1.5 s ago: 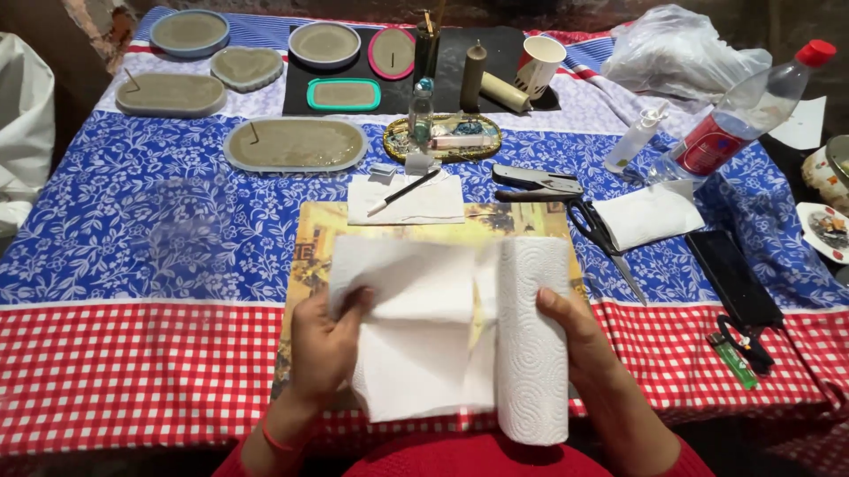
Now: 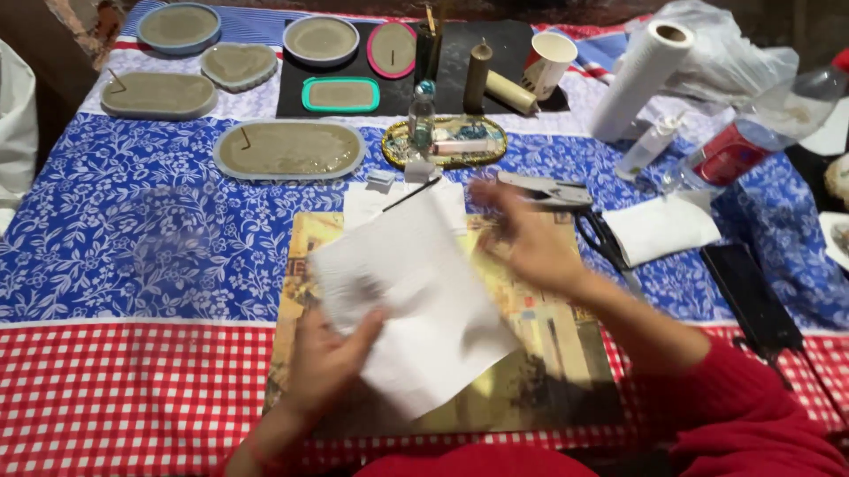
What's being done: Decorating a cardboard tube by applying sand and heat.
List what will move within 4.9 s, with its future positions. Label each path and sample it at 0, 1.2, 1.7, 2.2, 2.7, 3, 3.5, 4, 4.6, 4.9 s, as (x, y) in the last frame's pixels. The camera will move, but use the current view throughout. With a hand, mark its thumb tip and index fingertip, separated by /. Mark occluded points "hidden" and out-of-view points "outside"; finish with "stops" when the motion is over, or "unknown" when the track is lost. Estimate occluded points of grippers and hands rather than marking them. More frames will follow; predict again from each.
paper towel sheet: (411, 298) (496, 365) (500, 344) (489, 298) (477, 365) (463, 295) (454, 360) (468, 276) (521, 386) (480, 385)
left hand: (376, 317)/(381, 303) (399, 384)/(378, 321) (401, 385)/(380, 321) (402, 386)/(382, 322) (401, 386)/(380, 322) (404, 384)/(384, 321) (403, 384)/(381, 321) (404, 385)/(382, 322) (405, 386)/(384, 323) (443, 413)/(419, 325)
right hand: (482, 237)/(488, 175) (499, 354)/(471, 324) (514, 342)/(489, 306) (495, 345)/(494, 275) (500, 381)/(475, 330) (476, 316)/(472, 261) (484, 376)/(446, 336) (497, 286)/(483, 271) (551, 373)/(529, 367) (512, 365)/(513, 357)

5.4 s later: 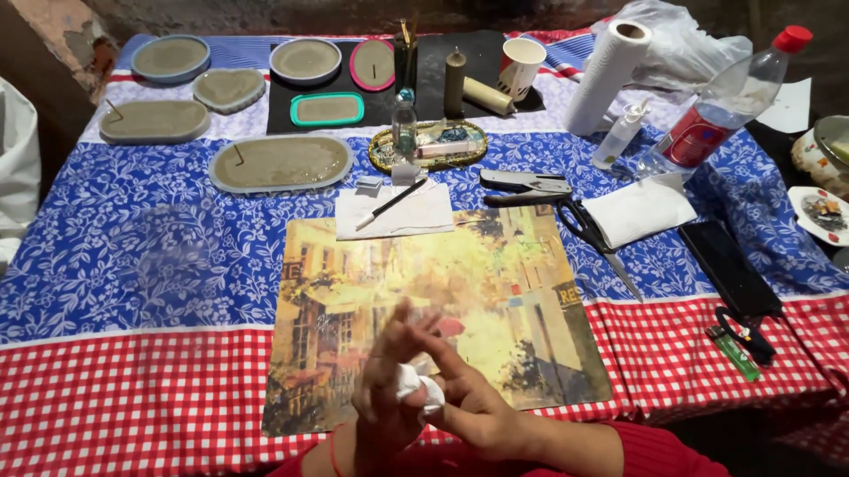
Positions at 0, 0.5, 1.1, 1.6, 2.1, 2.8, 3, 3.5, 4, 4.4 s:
paper towel sheet: (418, 390) (279, 321) (185, 301) (160, 301) (180, 296) stops
white paper napkin holding sand: (638, 209) (638, 209) (627, 210) (635, 211) (650, 211) (477, 242) (432, 267) (437, 269) (434, 264) (449, 287)
left hand: (387, 372)/(385, 309) (278, 313)/(270, 275) (312, 300)/(306, 263) (229, 269)/(233, 247) (332, 283)/(327, 258) (382, 279)/(382, 256) (396, 272)/(395, 250) (402, 281)/(400, 254) (398, 281)/(396, 283) (414, 308)/(400, 273)
right hand: (428, 399)/(412, 329) (559, 286)/(563, 247) (642, 196)/(616, 175) (644, 197)/(635, 183) (680, 197)/(662, 181) (516, 235)/(512, 230) (463, 267)/(470, 261) (462, 286)/(447, 247) (459, 261)/(455, 233) (470, 247)/(464, 220)

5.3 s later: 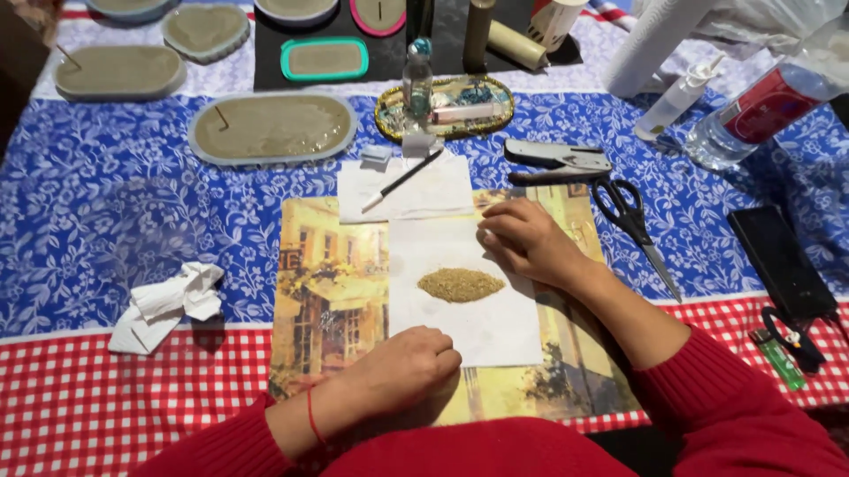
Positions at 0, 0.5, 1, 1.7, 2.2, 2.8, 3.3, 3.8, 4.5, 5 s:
pile of golden sand: (460, 285) (443, 285) (455, 275) (448, 272) (453, 276) (453, 275) (456, 279) stops
left hand: (448, 373)/(438, 376) (449, 391)/(426, 383) (456, 396)/(426, 388) (452, 395)/(423, 383) (455, 396)/(424, 386) (455, 392)/(425, 381) (456, 393)/(424, 384) stops
right hand: (488, 240)/(486, 227) (490, 348)/(448, 286) (488, 352)/(439, 290) (480, 350)/(432, 283) (504, 369)/(457, 294) (464, 352)/(416, 284) (494, 327)/(459, 254) (497, 359)/(451, 279) (471, 361)/(427, 281) (470, 282)/(455, 270)

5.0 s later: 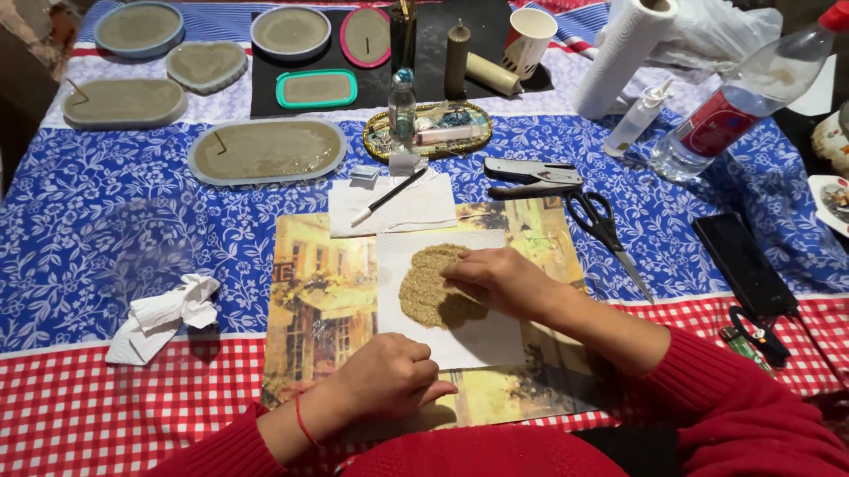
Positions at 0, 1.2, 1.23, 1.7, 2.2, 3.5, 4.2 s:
left hand: (449, 392)/(415, 385) (490, 291)/(466, 241) (491, 288)/(462, 242) (470, 275)/(470, 229) (458, 263)/(464, 227) (475, 273)/(464, 223) (457, 422)/(488, 389)
right hand: (457, 286)/(442, 274) (521, 275)/(472, 247) (529, 273)/(474, 244) (496, 281)/(468, 245) (499, 293)/(473, 237) (608, 268)/(489, 234) (604, 330)/(526, 328)

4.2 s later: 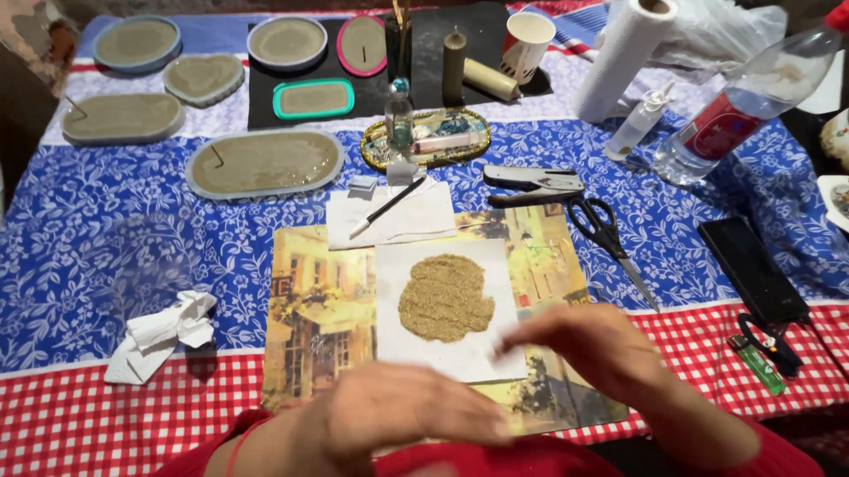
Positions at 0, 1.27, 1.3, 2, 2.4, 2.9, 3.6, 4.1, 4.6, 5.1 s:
olive candle-shaped cardboard tube: (454, 68) (459, 45) (461, 39) (480, 278) (432, 265) (444, 271) (440, 262) (455, 241) (456, 242) (461, 249)
green lighter: (759, 366) (759, 366) (759, 366) (759, 366) (749, 349) (742, 335) (752, 359) (543, 290) (499, 297) (497, 296)
left hand: (439, 439)/(474, 402) (385, 280)/(407, 293) (385, 282)/(407, 295) (474, 307)/(481, 294) (423, 267)/(450, 281) (423, 249)/(456, 284) (411, 239)/(454, 272) (447, 257)/(457, 249) (449, 258)/(452, 239) (456, 271)/(453, 242)
right hand: (597, 338)/(519, 335) (438, 41)/(455, 27) (441, 34)/(459, 22) (491, 308)/(471, 253) (714, 292)/(729, 277) (758, 328)/(768, 323) (727, 356)/(746, 354) (543, 264)/(520, 258) (493, 277)/(482, 268) (494, 278)/(477, 265)

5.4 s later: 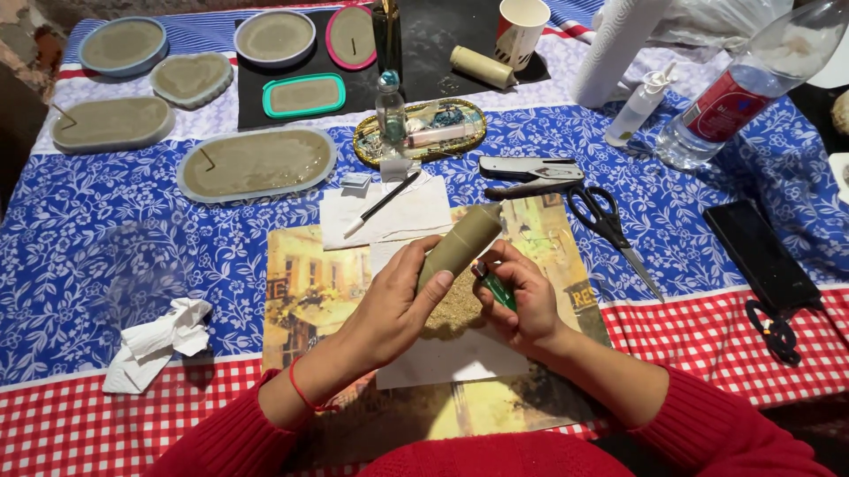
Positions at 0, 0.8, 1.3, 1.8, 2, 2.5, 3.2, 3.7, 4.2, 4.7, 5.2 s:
green lighter: (496, 288) (506, 280) (507, 276) (510, 273) (493, 289) (475, 309) (503, 278) (503, 281) (466, 322) (491, 294) (486, 303)
right hand: (499, 267)/(478, 251) (509, 258)/(492, 246) (511, 253)/(504, 252) (515, 250)/(508, 250) (498, 264)/(485, 258) (475, 287)/(462, 289) (508, 256)/(495, 248) (508, 255)/(492, 246) (467, 301)/(453, 303) (494, 273)/(475, 260) (488, 282)/(472, 269)

